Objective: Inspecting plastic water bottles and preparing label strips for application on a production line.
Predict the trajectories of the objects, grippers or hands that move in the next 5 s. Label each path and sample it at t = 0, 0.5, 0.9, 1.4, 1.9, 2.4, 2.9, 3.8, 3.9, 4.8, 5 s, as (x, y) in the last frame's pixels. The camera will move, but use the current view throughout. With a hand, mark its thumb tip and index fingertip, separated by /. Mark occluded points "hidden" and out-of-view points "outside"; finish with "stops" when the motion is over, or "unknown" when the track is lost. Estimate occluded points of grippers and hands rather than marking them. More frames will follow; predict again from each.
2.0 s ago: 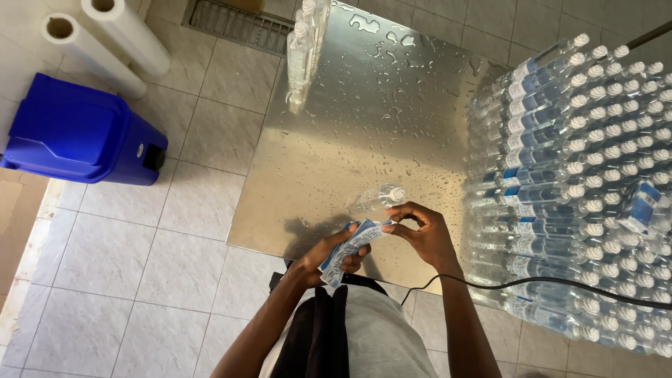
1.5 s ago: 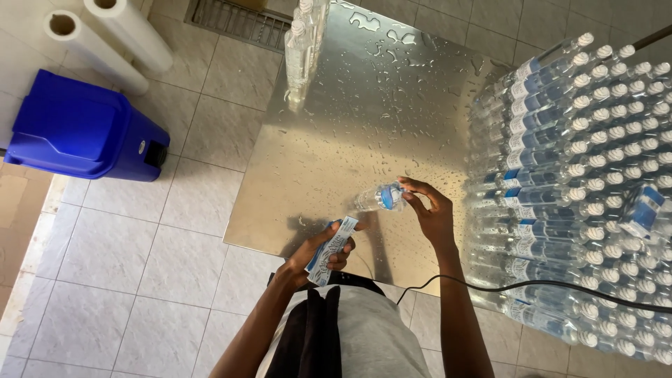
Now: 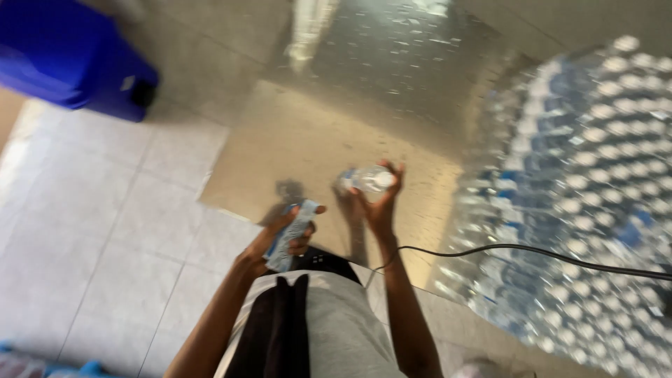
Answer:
stack of blue and white labels: (291, 237) (322, 230) (325, 229) (272, 240) (246, 227) (309, 220) (310, 246) (319, 238) (319, 238) (290, 242) (285, 240)
clear water bottle: (368, 180) (475, 213) (534, 219) hidden hidden hidden hidden hidden hidden hidden hidden
clear water bottle: hidden hidden hidden (295, 13) (320, 69) (374, 173) (381, 175) stops
blue and white label sleeve: (352, 180) (458, 206) hidden hidden hidden hidden hidden hidden hidden hidden hidden
blue and white label sleeve: hidden hidden hidden hidden hidden hidden (343, 221) (392, 174) (391, 173) (369, 172) (370, 170)
left hand: (300, 210)/(323, 211) (334, 206)/(355, 211) (332, 204)/(354, 207) (266, 213)/(294, 203) (237, 201)/(273, 192) (321, 190)/(338, 214) (334, 209)/(345, 238) (334, 208)/(358, 214) (333, 209)/(357, 215) (297, 212)/(326, 214) (291, 210)/(321, 212)
right hand: (350, 189)/(400, 164) (462, 208)/(515, 220) (511, 212)/(556, 220) (306, 34)/outside (314, 62)/(337, 33) (367, 193)/(396, 175) (359, 214)/(372, 192) (404, 185)/(406, 173) (396, 187)/(405, 173) (361, 182)/(385, 165) (359, 182)/(384, 163)

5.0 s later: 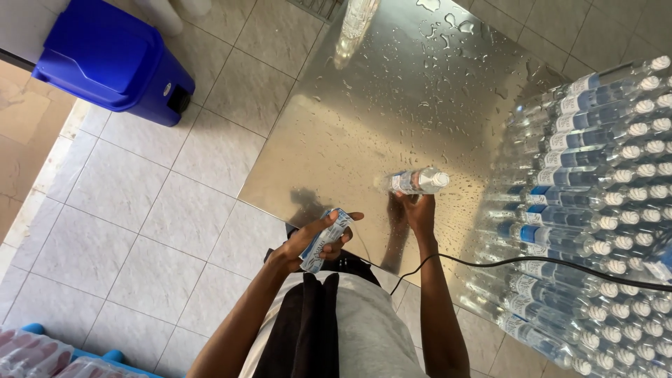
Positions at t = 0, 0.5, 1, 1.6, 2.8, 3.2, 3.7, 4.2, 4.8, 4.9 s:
stack of blue and white labels: (326, 240) (346, 238) (369, 231) (347, 230) (343, 226) (345, 237) (350, 246) (357, 243) stops
clear water bottle: (416, 182) (424, 187) (557, 261) hidden hidden hidden hidden hidden hidden hidden
clear water bottle: hidden hidden hidden (365, 3) (425, 196) (434, 203) stops
blue and white label sleeve: (404, 182) (415, 188) (536, 253) hidden hidden hidden hidden hidden hidden hidden
blue and white label sleeve: hidden hidden hidden hidden hidden hidden (365, 235) (459, 208) (454, 204) (448, 205)
left hand: (335, 212)/(360, 216) (363, 210)/(382, 219) (389, 206)/(405, 217) (357, 202)/(381, 206) (359, 199)/(383, 212) (366, 205)/(382, 222) (373, 218)/(384, 243) (379, 216)/(397, 234) (377, 213)/(394, 228) (377, 212)/(394, 227)
right hand: (392, 192)/(418, 176) (413, 186)/(445, 177) (545, 253)/(588, 267) (408, 145)/(433, 119) (428, 208)/(433, 188) (357, 237)/(368, 214) (371, 235)/(380, 217) (470, 220)/(476, 209) (445, 215)/(472, 205) (440, 216)/(476, 200)

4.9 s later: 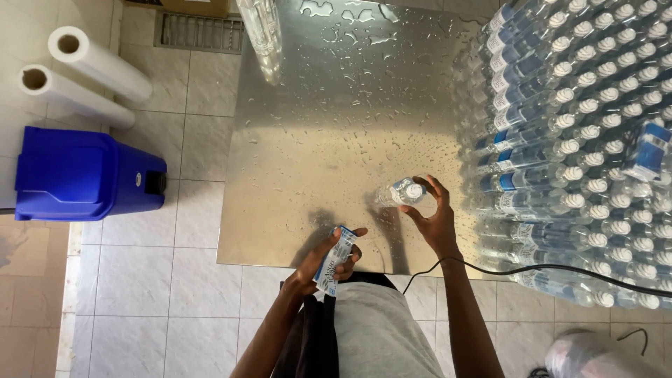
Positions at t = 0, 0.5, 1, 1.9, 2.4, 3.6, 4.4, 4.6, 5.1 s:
stack of blue and white labels: (335, 260) (321, 262) (314, 262) (342, 247) (279, 279) (304, 248) (334, 255) (339, 257) (340, 245)
clear water bottle: (399, 193) (401, 194) (399, 193) (526, 223) hidden hidden hidden hidden hidden
clear water bottle: hidden hidden hidden hidden (249, 22) (371, 189) (383, 185) stops
blue and white label sleeve: (405, 192) (390, 195) (383, 195) hidden hidden hidden hidden hidden hidden
blue and white label sleeve: hidden hidden hidden hidden hidden hidden hidden (351, 245) (400, 184)
left hand: (337, 229)/(364, 233) (318, 230)/(348, 231) (311, 231)/(342, 231) (347, 214)/(372, 220) (267, 252)/(299, 237) (306, 219)/(343, 219) (342, 224)/(363, 242) (350, 225)/(367, 247) (345, 216)/(370, 218)
right hand: (402, 206)/(429, 178) (385, 207)/(405, 186) (386, 202)/(435, 178) (499, 216)/(545, 204) (279, 87)/(280, 48) (372, 209)/(372, 177) (352, 244)/(356, 220) (366, 235)/(368, 210) (417, 176)/(410, 166)

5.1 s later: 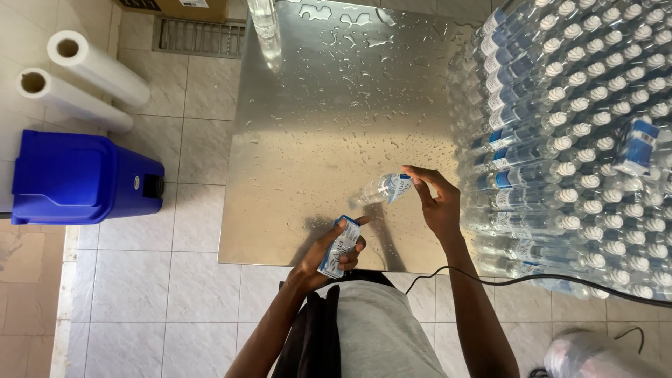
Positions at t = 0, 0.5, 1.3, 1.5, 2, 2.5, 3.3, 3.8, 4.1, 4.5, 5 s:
stack of blue and white labels: (339, 248) (336, 250) (316, 257) (314, 259) (331, 254) (350, 248) (291, 290) (274, 284) (283, 227) (311, 243) (313, 262)
clear water bottle: (382, 190) (382, 190) (383, 189) (384, 188) (396, 193) (530, 242) hidden hidden hidden hidden hidden
clear water bottle: hidden hidden hidden hidden (265, 19) (265, 19) (265, 19) (260, 34) (342, 159) (363, 183) (363, 183)
blue and white label sleeve: (398, 187) (387, 183) (372, 192) (373, 191) (385, 190) (504, 239) hidden hidden hidden hidden hidden
left hand: (344, 220)/(368, 221) (338, 222)/(363, 223) (315, 231)/(342, 227) (312, 233)/(340, 229) (335, 228)/(360, 228) (360, 226)/(381, 228) (277, 268)/(298, 248) (257, 264)/(280, 243) (271, 204)/(303, 190) (308, 214)/(342, 214) (316, 231)/(340, 249)
right hand: (414, 180)/(407, 170) (392, 198)/(404, 175) (369, 202)/(393, 179) (367, 202)/(395, 178) (387, 200)/(415, 181) (509, 244)/(556, 235) (284, 45)/(283, 3) (261, 31)/(249, 6) (344, 166)/(344, 140) (344, 213)/(347, 189) (335, 234)/(335, 209)

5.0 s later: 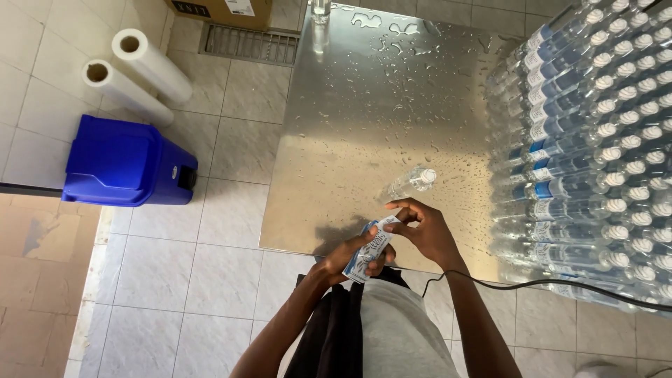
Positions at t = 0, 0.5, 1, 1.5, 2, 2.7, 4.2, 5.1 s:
stack of blue and white labels: (368, 251) (363, 247) (363, 245) (362, 245) (351, 253) (357, 253) (330, 253) (401, 243)
clear water bottle: (411, 184) (411, 184) (411, 184) (410, 182) (412, 183) (497, 246) hidden hidden
clear water bottle: (320, 8) (320, 8) (320, 8) (320, 8) (320, 8) (320, 8) hidden (474, 187)
blue and white label sleeve: (379, 237) (429, 181) (421, 178) (406, 183) (400, 186) (477, 240) hidden hidden
left hand: (374, 221)/(393, 241) (369, 219)/(395, 223) (367, 218)/(389, 221) (364, 218)/(386, 221) (350, 226)/(374, 226) (364, 224)/(387, 233) (321, 236)/(333, 223) (407, 221)/(428, 225)
right hand: (386, 228)/(387, 204) (444, 175)/(443, 161) (426, 189)/(434, 170) (409, 195)/(429, 169) (395, 198)/(417, 175) (480, 242)/(526, 239) unknown

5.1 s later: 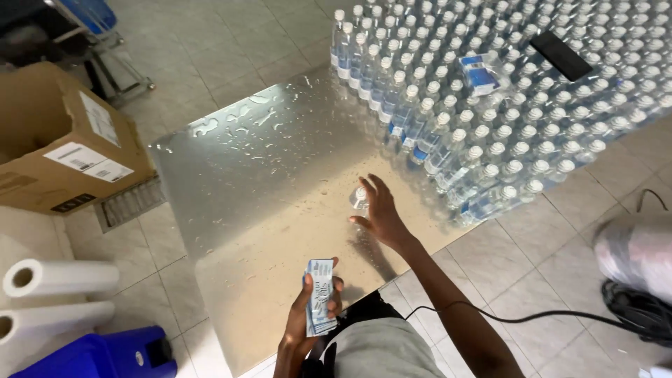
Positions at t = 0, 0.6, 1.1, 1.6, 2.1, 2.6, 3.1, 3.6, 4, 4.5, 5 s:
stack of blue and white labels: (320, 296) (329, 315) (333, 297) (321, 278) (319, 275) (299, 304) (294, 328) (388, 290) (482, 235) (541, 158) (520, 124)
blue and white label sleeve: hidden hidden (349, 265) (363, 204) (360, 204) (360, 213) (355, 214) stops
left hand: (309, 277)/(336, 261) (318, 291)/(346, 289) (324, 271)/(354, 264) (308, 255)/(337, 247) (304, 253)/(336, 250) (281, 284)/(315, 282) (276, 307)/(308, 291) (393, 269)/(393, 250) (486, 201)/(470, 200) (539, 119)/(548, 148) (488, 105)/(488, 76)
right hand: (348, 218)/(360, 181) (330, 289)/(324, 268) (356, 243)/(350, 231) (372, 190)/(366, 186) (362, 212)/(363, 187) (362, 222)/(370, 196) (358, 226)/(366, 196) (392, 294)/(374, 247) (486, 227)/(481, 219) (543, 152)/(535, 148) (526, 121)/(514, 120)

